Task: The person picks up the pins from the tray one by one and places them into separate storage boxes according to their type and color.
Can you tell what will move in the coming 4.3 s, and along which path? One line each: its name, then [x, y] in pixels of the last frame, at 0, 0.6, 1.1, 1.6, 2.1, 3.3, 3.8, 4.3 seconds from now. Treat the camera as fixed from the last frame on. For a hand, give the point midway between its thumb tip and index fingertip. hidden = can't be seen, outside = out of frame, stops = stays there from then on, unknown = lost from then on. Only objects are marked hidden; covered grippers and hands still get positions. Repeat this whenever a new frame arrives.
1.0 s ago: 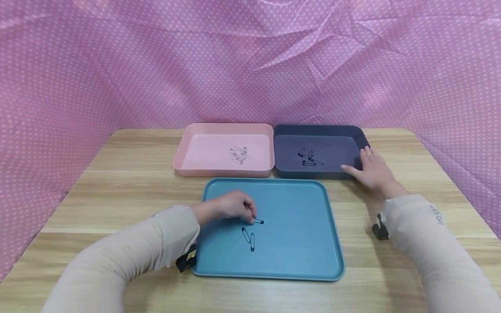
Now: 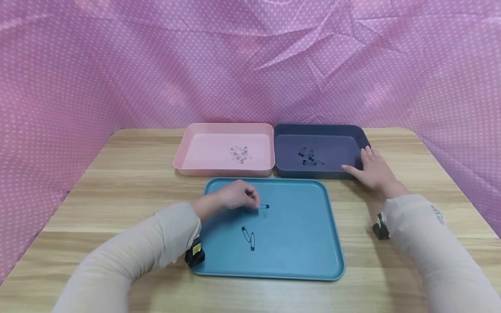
black safety pin: [262, 206] [280, 179] [291, 159] [302, 148] [304, 148] hidden [300, 149] [300, 149]
left hand: [255, 205] [272, 180] [285, 162] [297, 151] [298, 149] [293, 144] [296, 141] [283, 152]

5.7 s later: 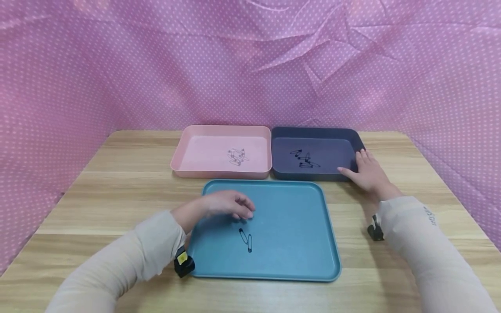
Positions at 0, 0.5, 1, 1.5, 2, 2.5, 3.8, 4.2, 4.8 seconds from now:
black safety pin: [243, 236] [243, 236] [244, 235] [244, 237] [246, 225] [264, 194] hidden hidden hidden
left hand: [250, 213] [244, 224] [240, 232] [238, 233] [240, 223] [257, 193] [296, 156] [294, 162] [293, 159]

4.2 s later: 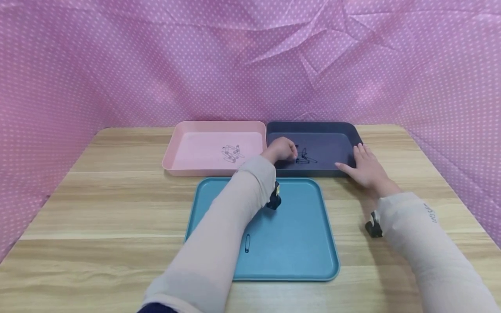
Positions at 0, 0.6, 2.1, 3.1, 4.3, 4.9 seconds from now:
black safety pin: [247, 243] [247, 243] [247, 243] [247, 243] [259, 222] [284, 177]
left hand: [290, 158] [289, 155] [267, 198] [248, 232] [253, 214] [278, 168]

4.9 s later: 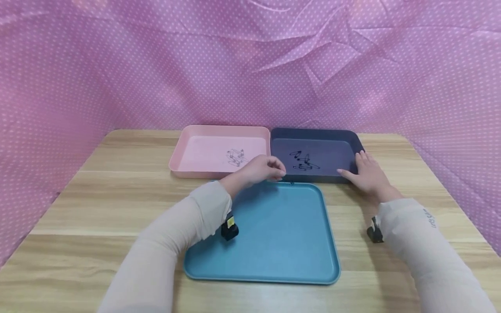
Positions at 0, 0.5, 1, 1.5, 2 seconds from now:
black safety pin: [287, 181] [301, 159] [303, 155] [300, 161] [298, 162]
left hand: [281, 172] [292, 155] [294, 152] [294, 155] [292, 156]

